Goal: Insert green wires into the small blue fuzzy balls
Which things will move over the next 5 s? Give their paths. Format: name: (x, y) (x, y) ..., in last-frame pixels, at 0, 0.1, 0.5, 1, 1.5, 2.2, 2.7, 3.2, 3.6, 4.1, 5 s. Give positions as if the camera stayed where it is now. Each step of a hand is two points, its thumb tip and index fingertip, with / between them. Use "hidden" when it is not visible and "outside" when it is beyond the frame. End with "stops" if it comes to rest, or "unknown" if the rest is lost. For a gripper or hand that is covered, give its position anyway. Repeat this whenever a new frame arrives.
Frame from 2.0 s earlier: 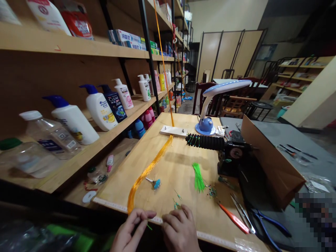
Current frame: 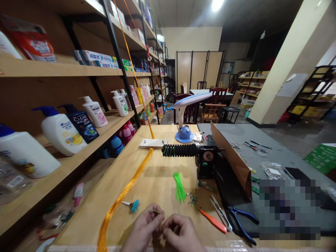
short green wire: (156, 213) (155, 209) (156, 204) (167, 207) (168, 209) hidden hidden hidden hidden (166, 204) (165, 203)
thin line with small green beads: (161, 228) (159, 224) (160, 216) (167, 213) hidden hidden hidden hidden hidden hidden hidden
left hand: (165, 213)/(161, 217) (164, 209)/(161, 212) (164, 204)/(161, 207) (168, 203)/(166, 204) (169, 204)/(165, 199) stops
right hand: (165, 229)/(162, 231) (167, 225)/(164, 219) (162, 211)/(162, 216) unknown

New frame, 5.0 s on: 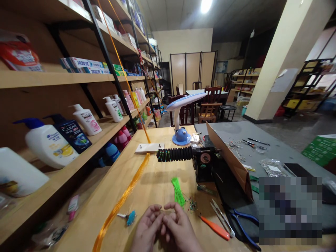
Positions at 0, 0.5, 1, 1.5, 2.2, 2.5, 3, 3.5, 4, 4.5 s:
short green wire: (163, 211) (159, 218) (158, 218) (157, 215) (157, 212) (158, 211) (161, 208) (161, 206) (161, 204) (161, 202)
left hand: (165, 214)/(161, 209) (161, 210)/(156, 207) (161, 208)/(156, 206) (159, 205)/(154, 203) (160, 202)/(155, 200) (160, 201)/(156, 199) (161, 200)/(157, 199) stops
right hand: (165, 213)/(164, 210) (157, 218)/(161, 209) (156, 216)/(159, 203) (159, 214)/(159, 219) (161, 213)/(160, 218) (162, 212)/(160, 214) (163, 209)/(162, 211) (164, 210)/(161, 208) (165, 209)/(161, 207) (164, 206)/(161, 209)

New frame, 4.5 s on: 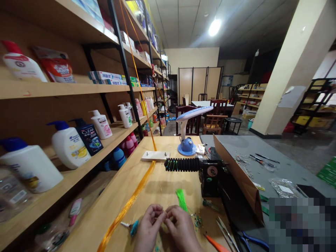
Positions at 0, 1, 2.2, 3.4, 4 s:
short green wire: (165, 214) (177, 213) (182, 223) (185, 220) (185, 219)
translucent green lighter: (211, 205) (211, 205) (211, 205) (195, 226) (195, 226)
left hand: (167, 211)/(163, 211) (174, 225)/(175, 229) (180, 222)/(181, 228) (181, 218)/(184, 224) (182, 218)/(184, 224)
right hand: (167, 219)/(164, 222) (175, 200)/(177, 207) (217, 216)/(212, 212) (194, 207)/(191, 232) (194, 208)/(191, 231)

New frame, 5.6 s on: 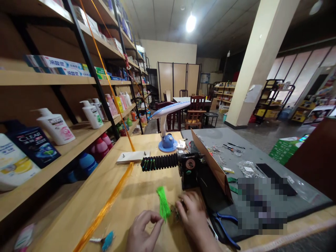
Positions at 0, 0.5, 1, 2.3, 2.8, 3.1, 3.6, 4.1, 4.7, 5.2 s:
blue gear-headed tool with metal shaft: (107, 241) (107, 241) (107, 241) (146, 227) (148, 225) (144, 226) (141, 223) (141, 225) (142, 227) (142, 232)
short green wire: (164, 220) (164, 218) (161, 219) (154, 225) (155, 222) (154, 224) (153, 224) (154, 224) stops
left hand: (161, 218)/(159, 225) (163, 219)/(162, 227) (160, 221)/(161, 224) (152, 230)/(154, 229) (154, 228)/(155, 234) (156, 223)/(153, 233) (151, 220)/(151, 228) (152, 221)/(150, 229) (153, 221)/(151, 230) (159, 226)/(157, 227)
right hand: (179, 202)/(177, 199) (165, 209)/(162, 210) (161, 217)/(159, 216) (156, 220)/(158, 225) (153, 215)/(157, 222) (154, 217)/(157, 224) (156, 222)/(156, 217) stops

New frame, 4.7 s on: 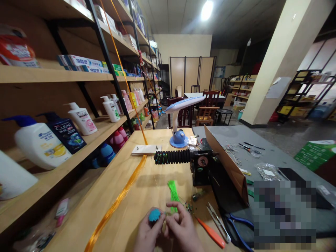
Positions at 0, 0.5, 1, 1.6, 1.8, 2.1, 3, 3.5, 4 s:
blue gear-headed tool with metal shaft: (154, 216) (155, 221) (148, 199) (149, 205) (147, 199) (140, 188) (138, 184) (140, 199) (158, 218)
short green wire: (166, 216) (168, 215) (160, 211) (163, 204) (159, 206) (156, 204) (157, 201) (164, 205) (169, 223)
left hand: (165, 212)/(163, 220) (171, 218)/(169, 219) (157, 194)/(160, 193) (163, 202)/(162, 207) (160, 194)/(158, 201) (153, 185)/(150, 187) (151, 179)/(148, 184) (155, 196)/(152, 199) (170, 216)/(164, 224)
right hand: (167, 215)/(166, 208) (166, 213)/(167, 208) (160, 211)/(165, 222) (163, 202)/(164, 211) (160, 200)/(161, 209) (158, 197)/(158, 204) (159, 194)/(160, 201) (160, 204)/(161, 197) (167, 223)/(169, 230)

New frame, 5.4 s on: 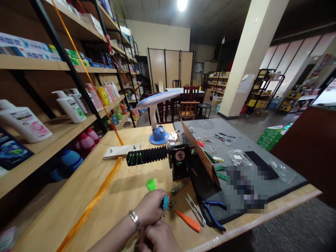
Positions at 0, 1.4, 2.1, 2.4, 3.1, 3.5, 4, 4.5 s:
blue gear-headed tool with metal shaft: (165, 203) (132, 210) (133, 210) (133, 210) (133, 211) (132, 211) (122, 209) (122, 210)
short green wire: hidden (148, 216) (147, 216) (147, 216) (147, 215) (146, 215) (141, 214) (141, 206)
left hand: (161, 211)/(167, 210) (144, 207)/(144, 213) (145, 208)/(145, 214) (146, 209)/(145, 216) (146, 211)/(146, 215) (146, 211)/(145, 216) (140, 208)/(136, 211) (140, 205)/(139, 203)
right hand: (143, 250)/(138, 247) (148, 211)/(149, 220) unknown

